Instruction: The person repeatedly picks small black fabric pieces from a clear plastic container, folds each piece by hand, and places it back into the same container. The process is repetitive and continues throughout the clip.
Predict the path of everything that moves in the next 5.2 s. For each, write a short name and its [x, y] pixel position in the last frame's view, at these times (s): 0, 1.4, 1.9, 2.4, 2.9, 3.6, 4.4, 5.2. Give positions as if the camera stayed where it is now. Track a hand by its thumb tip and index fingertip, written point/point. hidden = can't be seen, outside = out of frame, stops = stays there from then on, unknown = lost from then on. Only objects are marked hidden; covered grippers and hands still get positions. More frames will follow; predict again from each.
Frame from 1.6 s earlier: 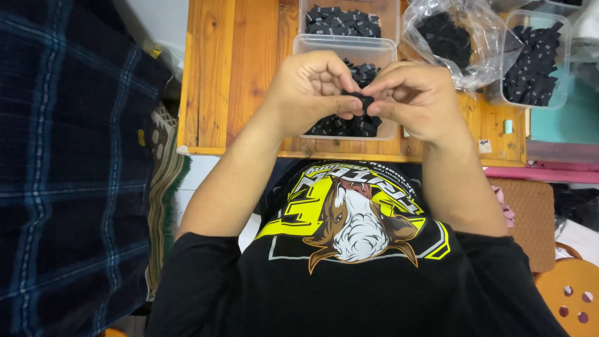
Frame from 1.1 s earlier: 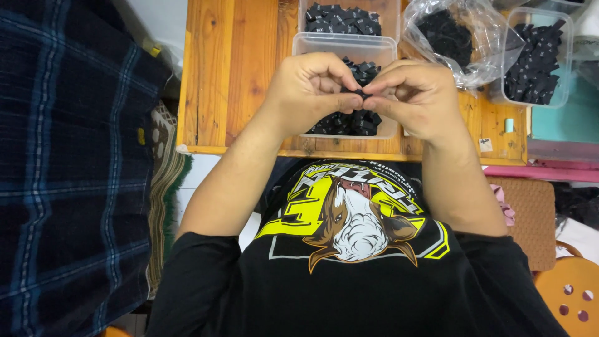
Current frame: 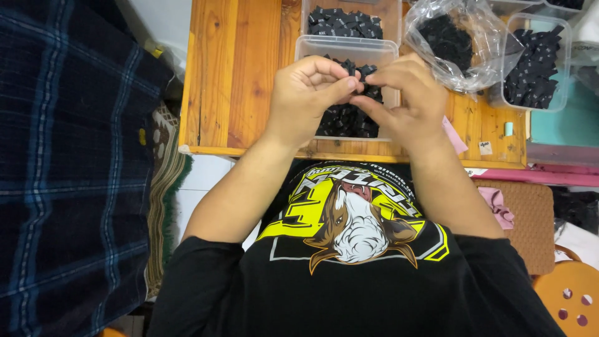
stack of small black fabric labels: [358, 84] [362, 88] [363, 88] [363, 85] [363, 87] [364, 96] [362, 92] [362, 89]
left hand: [355, 83]/[347, 78] [359, 87]/[357, 85] [360, 88]/[355, 86] [357, 90]/[357, 81] [360, 90]/[356, 85] [360, 118]/[363, 92] [352, 94]/[353, 83] [374, 103]/[369, 79]
right hand: [351, 100]/[368, 82] [344, 107]/[361, 92] [347, 100]/[363, 95] [366, 83]/[368, 58] [365, 85]/[363, 79] [372, 94]/[369, 86] [370, 90]/[372, 81] [369, 86]/[374, 81]

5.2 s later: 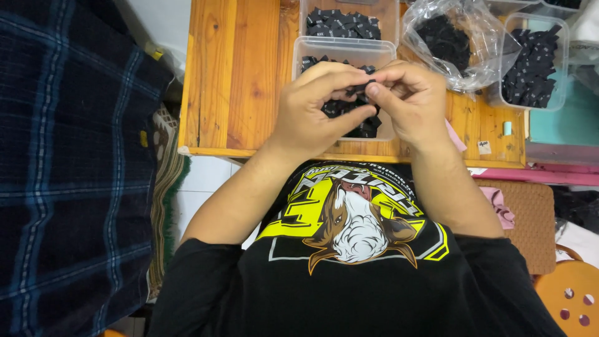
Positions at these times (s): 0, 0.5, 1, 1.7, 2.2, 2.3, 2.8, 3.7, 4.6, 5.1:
stack of small black fabric labels: [359, 89] [361, 83] [350, 69] [343, 46] [347, 37] [348, 37] stops
left hand: [371, 102]/[366, 79] [352, 87]/[354, 78] [352, 77]/[345, 48] [335, 47]/[337, 39] [341, 37]/[343, 32] [341, 38]/[344, 32] stops
right hand: [367, 85]/[372, 80] [364, 88]/[367, 63] [347, 80]/[354, 66] [372, 64]/[369, 48] [357, 106]/[363, 103] [356, 99]/[359, 99] [353, 92]/[352, 92] [357, 93]/[362, 92] [359, 101]/[361, 90] [358, 95]/[363, 89]

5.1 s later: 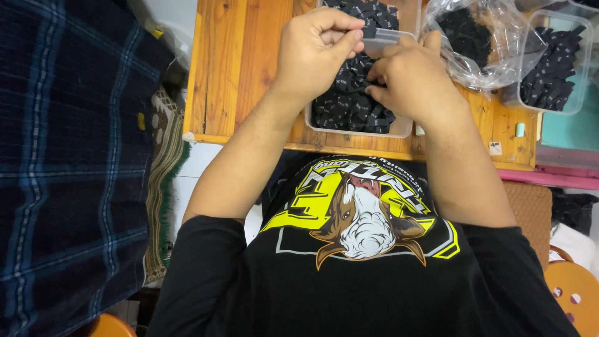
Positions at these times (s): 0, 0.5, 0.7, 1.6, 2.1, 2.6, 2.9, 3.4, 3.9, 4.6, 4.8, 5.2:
stack of small black fabric labels: [368, 32] [370, 36] [363, 48] [370, 55] [373, 62] [373, 60] [372, 60] [360, 49] [362, 51] [357, 54] [360, 64] [366, 60]
left hand: [359, 31]/[363, 26] [361, 35]/[367, 32] [365, 47]/[371, 46] [376, 63]/[369, 61] [373, 64]/[382, 55] [376, 62]/[381, 55] [365, 57]/[373, 51] [361, 45]/[367, 36] [361, 47]/[368, 38] [352, 50]/[365, 45] [359, 54]/[370, 53] [371, 48]/[369, 59]
right hand: [371, 88]/[375, 83] [376, 76]/[380, 77] [383, 65]/[387, 64] [371, 63]/[374, 44] [373, 72]/[378, 64] [366, 65]/[382, 66] [366, 70]/[374, 59] [374, 88]/[381, 76] [381, 75]/[390, 74] [377, 74]/[384, 72] [371, 67]/[375, 64] [372, 63]/[380, 68]

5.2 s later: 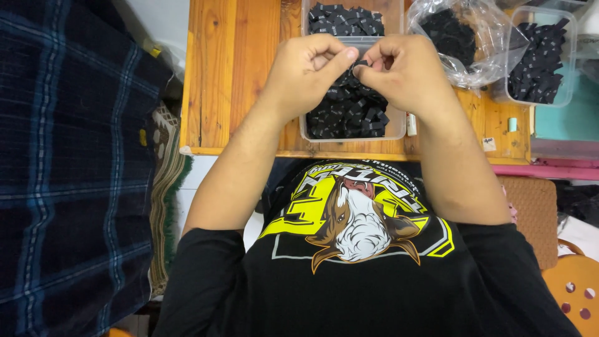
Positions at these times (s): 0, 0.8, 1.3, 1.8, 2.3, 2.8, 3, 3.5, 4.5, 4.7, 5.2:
stack of small black fabric labels: [351, 66] [344, 65] [350, 66] [354, 71] [352, 73] [349, 66] [353, 65] [353, 58] [362, 77] stops
left hand: [353, 55]/[353, 65] [342, 65]/[350, 47] [346, 66]/[353, 46] [355, 71]/[362, 46] [352, 70]/[357, 48] [348, 61]/[348, 49] [348, 55]/[347, 46] [345, 53]/[344, 44] [355, 71]/[358, 63] [353, 71]/[357, 65] [358, 74]/[363, 64]
right hand: [358, 68]/[366, 73] [378, 64]/[379, 36] [491, 48]/[476, 43] [363, 75]/[367, 61] [398, 44]/[401, 46] [459, 43]/[452, 31] [398, 62]/[402, 54] [357, 81]/[365, 67] [378, 82]/[381, 46] [378, 85]/[380, 51] [369, 82]/[368, 53]

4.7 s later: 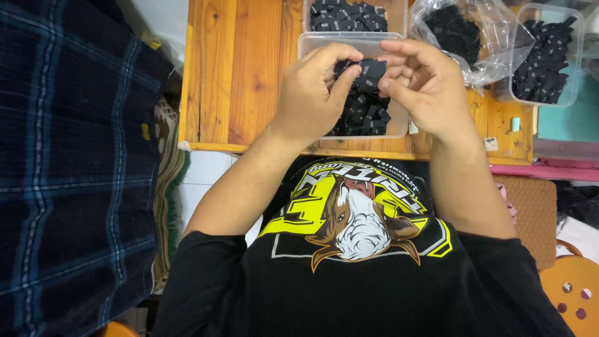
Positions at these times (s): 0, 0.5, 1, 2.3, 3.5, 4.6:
stack of small black fabric labels: [365, 73] [365, 75] [359, 62] [336, 68] [337, 66] [327, 30]
left hand: [355, 67]/[360, 61] [360, 71]/[366, 60] [335, 42]/[356, 40] [331, 40]/[352, 42] [332, 44]/[349, 40] outside/[346, 8]
right hand: [381, 82]/[383, 47] [371, 79]/[371, 49] [368, 61]/[375, 50] [346, 93]/[356, 66] [336, 85]/[355, 48] [512, 296]/[471, 250]

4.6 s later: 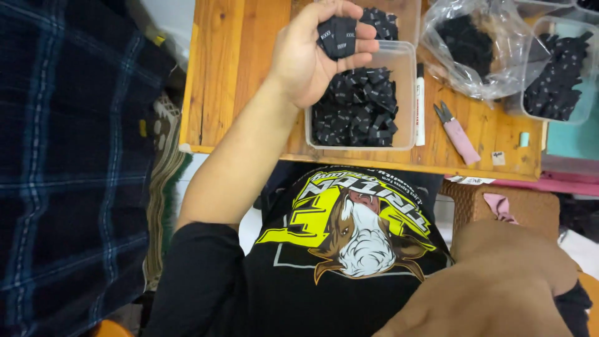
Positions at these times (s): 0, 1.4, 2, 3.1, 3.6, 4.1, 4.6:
stack of small black fabric labels: [337, 36] [337, 31] [343, 58] [337, 55] [343, 55] [341, 55] [338, 56]
small black fabric label: hidden [377, 94] [382, 71] [376, 67] [380, 54] [381, 58] [377, 68]
left hand: [331, 5]/[358, 14] outside/[357, 8] [377, 66]/[376, 67] [366, 65]/[362, 70] [371, 59]/[364, 65] [371, 61]/[365, 66] [368, 64]/[362, 68]
right hand: [522, 327]/[479, 273] [374, 102]/[364, 88] [377, 81]/[394, 49] [396, 67]/[389, 60] [381, 69]/[388, 56] [384, 63]/[390, 67] [491, 47]/[490, 66]

